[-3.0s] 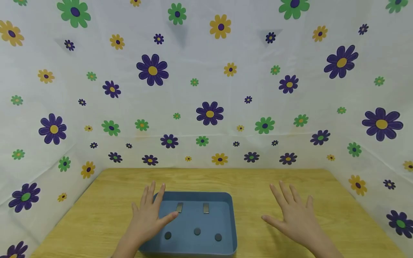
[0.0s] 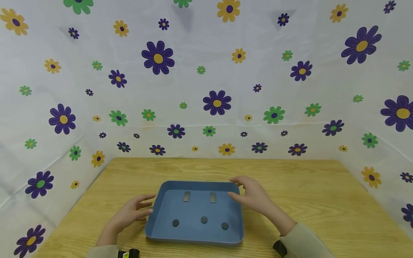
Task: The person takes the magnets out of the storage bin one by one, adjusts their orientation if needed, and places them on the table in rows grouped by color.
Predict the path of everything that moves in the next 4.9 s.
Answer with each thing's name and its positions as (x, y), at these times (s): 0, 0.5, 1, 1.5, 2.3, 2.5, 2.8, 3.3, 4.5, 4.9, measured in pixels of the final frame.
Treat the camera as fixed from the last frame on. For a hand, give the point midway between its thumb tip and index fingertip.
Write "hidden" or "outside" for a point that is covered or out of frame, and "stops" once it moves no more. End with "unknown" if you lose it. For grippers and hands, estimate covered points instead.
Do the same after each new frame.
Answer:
silver rectangular magnet: (213, 198) (213, 198) (213, 198) (213, 198) (213, 197) (212, 198) (212, 201) (212, 199) (233, 186) (248, 187)
right hand: (229, 185) (218, 182) (210, 182) (211, 190) (213, 200) (212, 200) (212, 201) (212, 198) (231, 185) (246, 186)

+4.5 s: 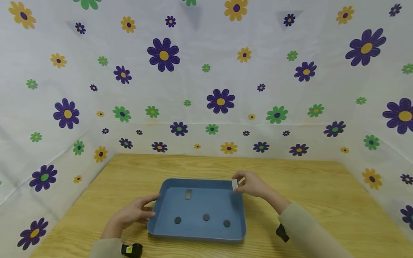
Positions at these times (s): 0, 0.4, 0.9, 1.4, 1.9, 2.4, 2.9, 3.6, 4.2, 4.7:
silver rectangular magnet: (235, 184) (250, 185) (252, 191) (252, 193) stops
right hand: (233, 183) (247, 184) (250, 190) (250, 193) (251, 194) (251, 195) (250, 190) (236, 179) (210, 174) (196, 176)

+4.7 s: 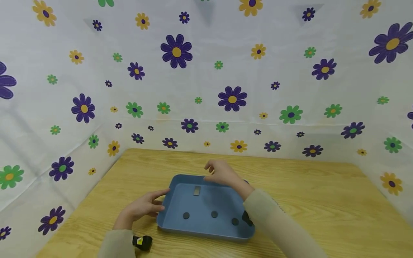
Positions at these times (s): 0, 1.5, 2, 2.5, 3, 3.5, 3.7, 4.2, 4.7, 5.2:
right hand: (206, 173) (197, 186) (198, 188) (197, 192) (199, 194) (201, 196) (202, 197) (199, 195) stops

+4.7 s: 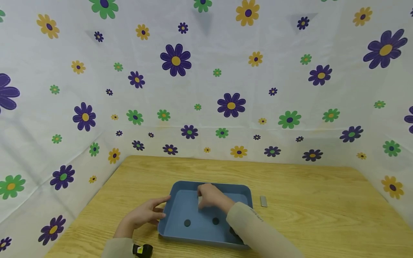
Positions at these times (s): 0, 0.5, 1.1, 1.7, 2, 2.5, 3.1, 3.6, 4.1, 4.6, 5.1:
silver rectangular magnet: (200, 200) (200, 199) (201, 195) (203, 186) (213, 184) (237, 184) (271, 188) (289, 192) (294, 197) stops
right hand: (200, 199) (201, 198) (201, 195) (203, 185) (213, 183) (237, 184) (269, 187) (286, 191) (292, 196) stops

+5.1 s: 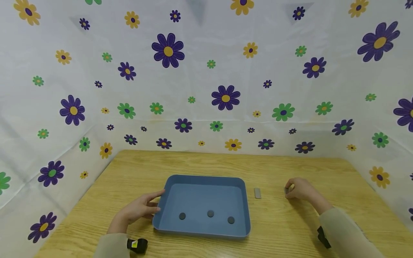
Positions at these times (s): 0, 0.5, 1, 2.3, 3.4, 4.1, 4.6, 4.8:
round black magnet: (231, 220) (231, 220) (231, 220) (231, 220) (230, 218) (235, 204) (242, 201) (244, 200)
right hand: (285, 190) (284, 184) (271, 182) (229, 204) (230, 219) (233, 205) (240, 201) (242, 200)

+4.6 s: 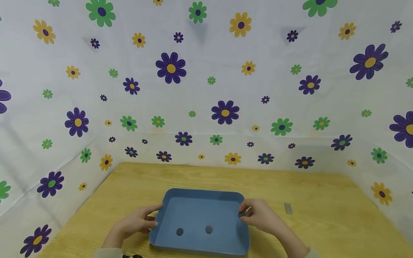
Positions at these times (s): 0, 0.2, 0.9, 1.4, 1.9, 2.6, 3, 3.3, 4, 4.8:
round black magnet: (241, 214) (243, 214) (243, 216) (254, 211) (267, 221) (259, 232) stops
right hand: (239, 214) (241, 213) (241, 216) (251, 211) (263, 222) (259, 231) (259, 232) (259, 232) (258, 230) (243, 217)

